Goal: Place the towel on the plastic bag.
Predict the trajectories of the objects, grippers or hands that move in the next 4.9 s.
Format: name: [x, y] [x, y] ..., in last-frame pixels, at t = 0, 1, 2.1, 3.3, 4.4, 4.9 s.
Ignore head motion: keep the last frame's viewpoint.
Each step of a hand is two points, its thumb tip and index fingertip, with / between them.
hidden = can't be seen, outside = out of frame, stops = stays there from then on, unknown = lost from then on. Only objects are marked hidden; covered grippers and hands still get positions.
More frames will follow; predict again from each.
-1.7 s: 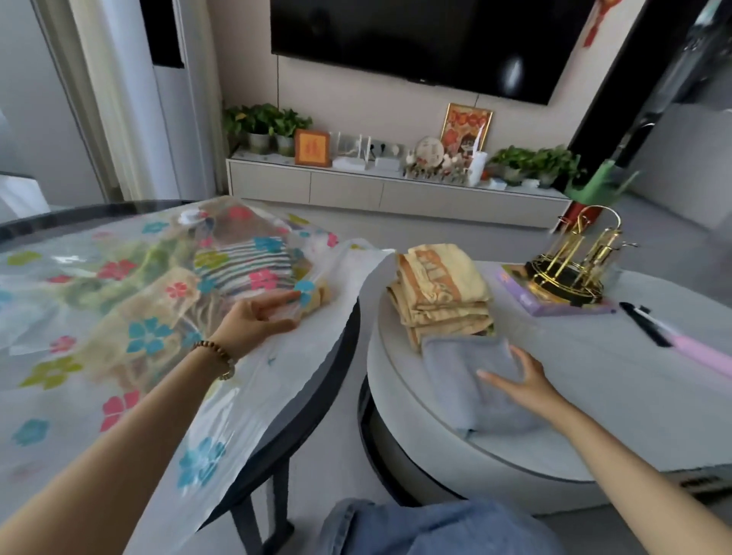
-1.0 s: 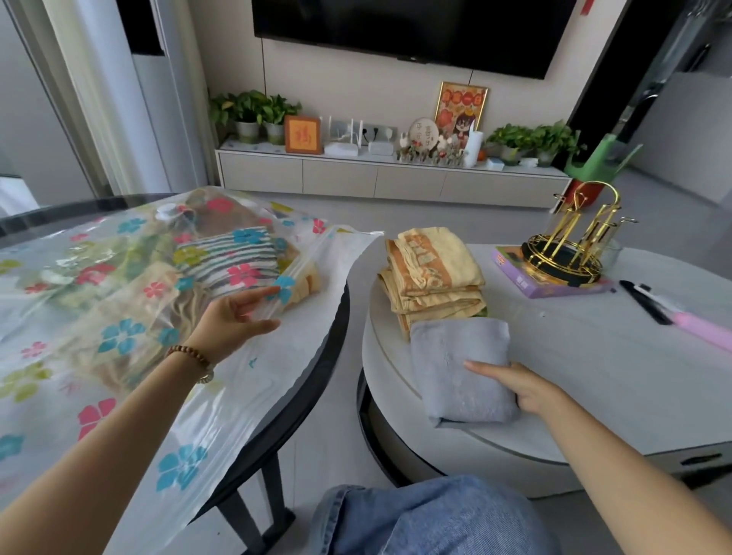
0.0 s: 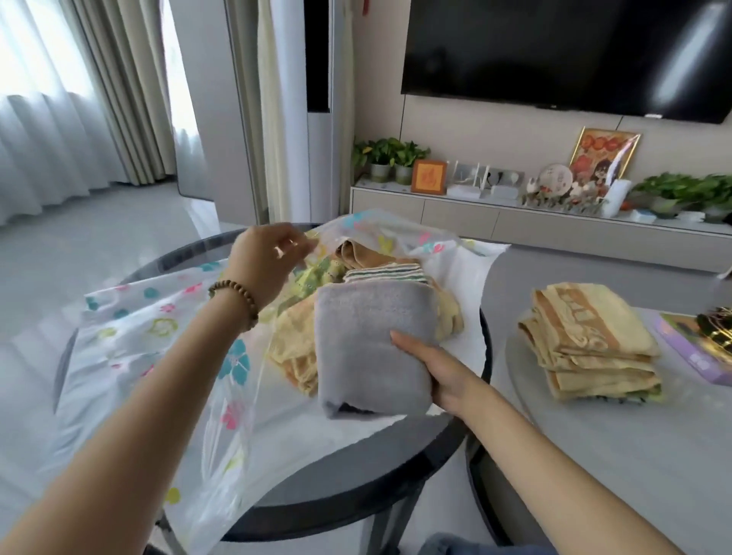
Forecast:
clear flower-print plastic bag: [269, 338] [277, 312] [351, 307] [351, 307] [299, 310] [295, 322]
gray folded towel: [375, 348] [311, 310] [303, 308] [303, 308] hidden hidden
yellow towel with orange band: [595, 324] [595, 324] [590, 325] [496, 321] [330, 305] [327, 316]
left hand: [315, 237]/[308, 250] [308, 249]/[308, 262] [584, 303]/[559, 298] [491, 282]/[474, 268] [296, 228]/[305, 248] [298, 243]/[302, 269]
right hand: [387, 337]/[380, 335] [280, 344]/[283, 307] [638, 327]/[666, 322] [547, 310]/[505, 311] [352, 276]/[338, 289] [314, 345]/[310, 319]

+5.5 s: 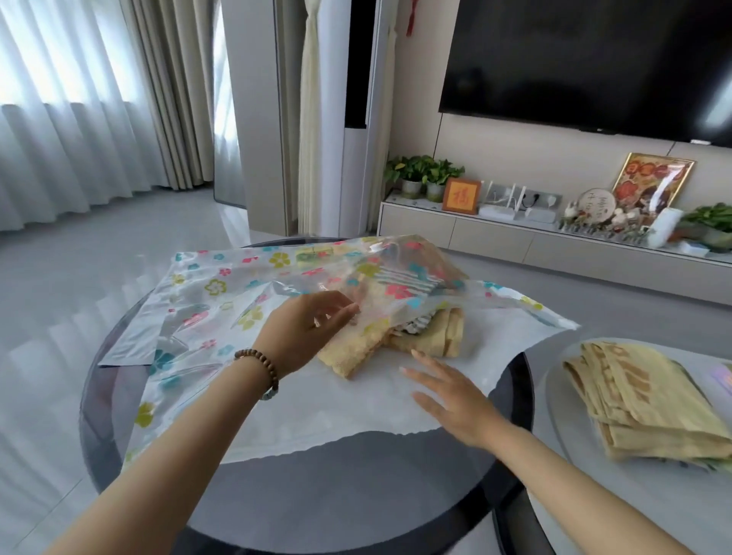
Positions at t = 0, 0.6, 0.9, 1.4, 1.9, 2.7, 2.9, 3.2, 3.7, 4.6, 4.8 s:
clear flower-print plastic bag: [315, 338] [328, 332] [328, 332] [328, 332] [328, 332] [311, 326] [321, 327] [327, 315] [326, 331] [321, 325] [311, 329]
yellow towel with orange blocks: [646, 400] [646, 400] [656, 402] [657, 394] [628, 401] [454, 419] [445, 407] [375, 435] [338, 301] [330, 285] [330, 285]
left hand: [356, 305]/[357, 315] [613, 362]/[599, 362] [629, 372]/[592, 368] [638, 370]/[605, 387] [590, 375]/[567, 354] [343, 376]/[350, 359] [328, 335]/[333, 334] [305, 251]/[319, 265] [297, 232]/[312, 244] [324, 296]/[328, 308] [381, 326]/[382, 325]
right hand: [414, 393]/[397, 366] [703, 419]/[697, 396] [709, 385]/[719, 382] [673, 376]/[657, 374] [670, 385]/[642, 388] [480, 408]/[444, 398] [465, 413]/[429, 401] [386, 398]/[360, 393] [341, 313]/[367, 303] [396, 396]/[384, 363] [500, 434]/[479, 401]

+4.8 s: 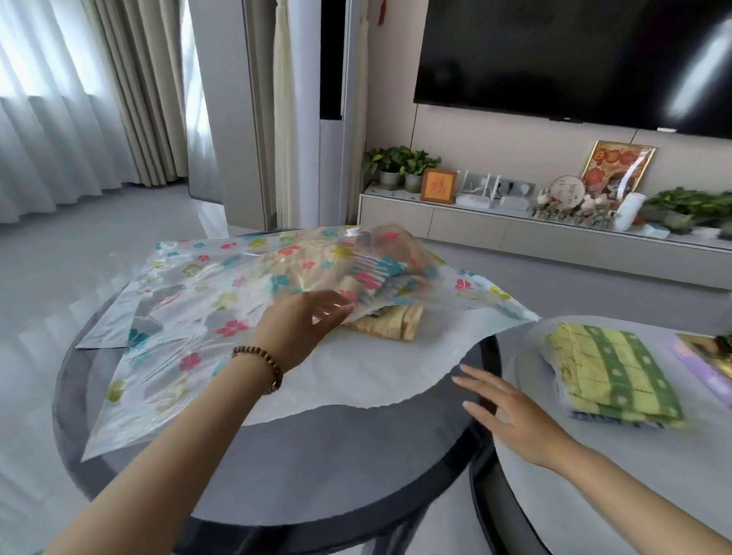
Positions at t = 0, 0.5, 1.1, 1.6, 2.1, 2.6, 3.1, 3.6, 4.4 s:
clear flower-print plastic bag: [292, 320] [270, 318] [270, 318] [270, 318] [270, 318] [284, 315] [298, 308] [314, 318] [300, 320]
green and yellow checked towel: [612, 372] [585, 368] [585, 384] [592, 368] [488, 336] [411, 384] [310, 341] [257, 355] [258, 340]
left hand: [350, 306]/[352, 307] [571, 354]/[560, 355] [595, 357]/[553, 351] [586, 331]/[581, 346] [424, 295]/[413, 284] [274, 334]/[281, 324] [235, 239]/[254, 251] [229, 255]/[250, 261] [296, 300]/[303, 278]
right hand: [465, 403]/[447, 375] [631, 392]/[629, 362] [630, 354]/[648, 358] [665, 344]/[624, 338] [558, 328]/[504, 320] [415, 375]/[386, 364] [305, 301]/[287, 309] [256, 369]/[246, 357] [351, 404]/[338, 375]

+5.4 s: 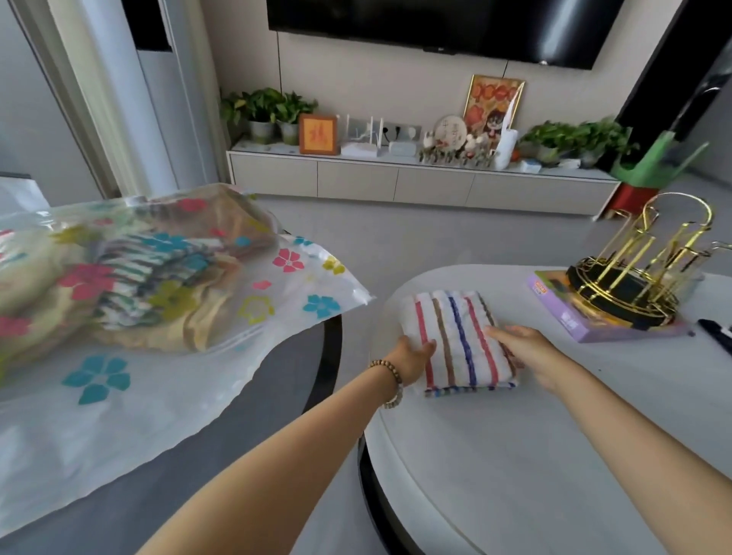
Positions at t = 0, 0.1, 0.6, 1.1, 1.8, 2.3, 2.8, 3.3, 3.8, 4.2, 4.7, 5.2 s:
clear flower-print plastic bag: [132, 320] [132, 320] [132, 320] [132, 320] [75, 323] [121, 324] [144, 326] [105, 322] stops
white towel with red, brown and blue stripes: [457, 340] [458, 340] [417, 321] [120, 383] outside outside outside outside stops
blue and gray striped towel: hidden hidden hidden [455, 342] [455, 342] [455, 342] [455, 342] [455, 342] [455, 342] [461, 347] [437, 365] [75, 522]
left hand: [431, 338]/[415, 337] [430, 340]/[416, 342] [377, 300]/[376, 309] outside outside outside outside outside [396, 393]/[383, 354] [440, 335]/[406, 341] [415, 330]/[408, 335] outside
right hand: [482, 328]/[487, 331] [477, 324]/[478, 330] [447, 295]/[414, 300] [103, 348]/[78, 348] outside outside outside [114, 463]/[106, 419] [464, 394]/[480, 357] [473, 326]/[474, 345] [445, 342]/[424, 352] [65, 451]/[61, 464]

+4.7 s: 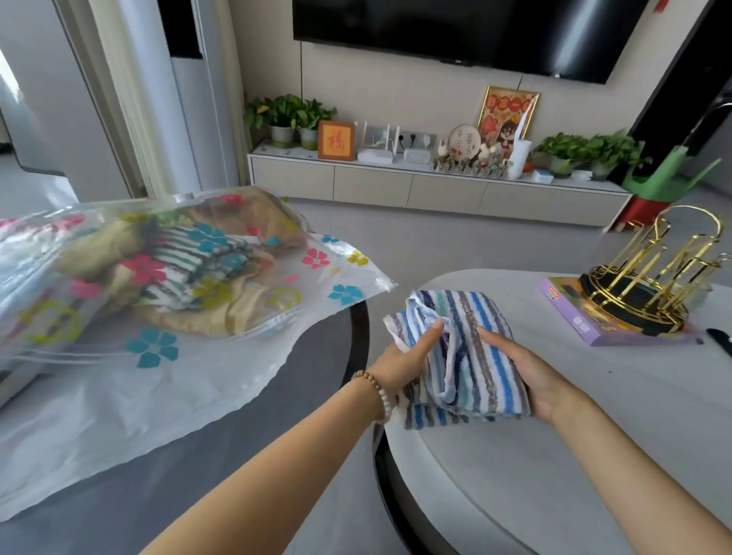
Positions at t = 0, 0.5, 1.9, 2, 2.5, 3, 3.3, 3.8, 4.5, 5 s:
clear flower-print plastic bag: [143, 315] [143, 315] [109, 319] [113, 320] [76, 340] [23, 358] [23, 358] [70, 350] [88, 343] [89, 342]
blue and gray striped towel: [460, 357] [144, 478] outside stops
left hand: [445, 322]/[435, 328] [94, 495]/[102, 458] outside outside outside [75, 431]/[150, 473] [300, 408]/[325, 430] [343, 367]/[353, 412] [343, 372]/[353, 406] [341, 373]/[348, 396]
right hand: [472, 333]/[450, 343] [162, 404]/[148, 419] [109, 270]/[96, 283] [177, 278]/[159, 292] [117, 414]/[96, 422] [224, 432]/[214, 465] [363, 388]/[348, 416] [355, 365]/[336, 379] [351, 369]/[333, 390] [354, 369]/[338, 394]

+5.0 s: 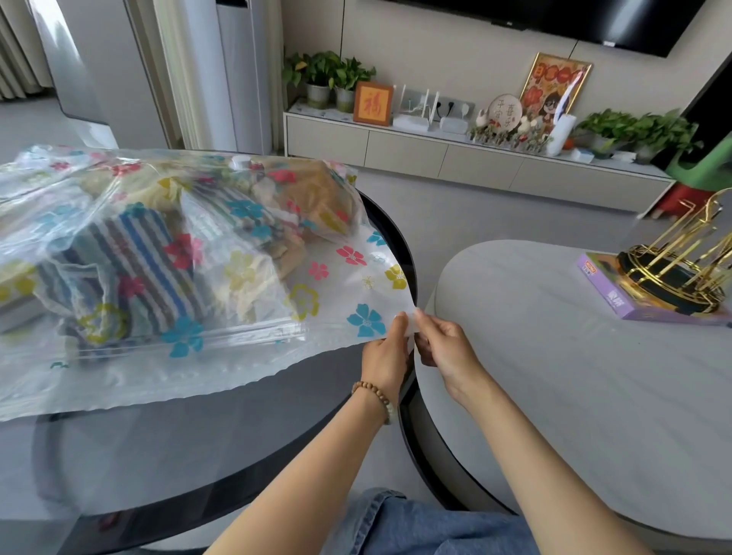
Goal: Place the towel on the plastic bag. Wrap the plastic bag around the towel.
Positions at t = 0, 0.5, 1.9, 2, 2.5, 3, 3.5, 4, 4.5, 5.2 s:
clear flower-print plastic bag: [177, 269] [173, 268] [182, 281] [186, 277] [191, 275] [203, 275] [200, 276] [205, 275] [192, 281] [164, 264]
left hand: [404, 311]/[411, 330] [385, 309]/[385, 339] [188, 357]/[192, 386] [185, 355]/[204, 383] [23, 389]/outside outside outside outside [30, 329]/[20, 283] [89, 302]/[80, 256]
right hand: [414, 309]/[398, 331] [408, 305]/[412, 334] [287, 343]/[288, 364] [207, 361]/[205, 387] [186, 365]/[178, 398] [38, 381]/[39, 415] outside outside [110, 301]/[152, 273] [129, 321]/[170, 258]

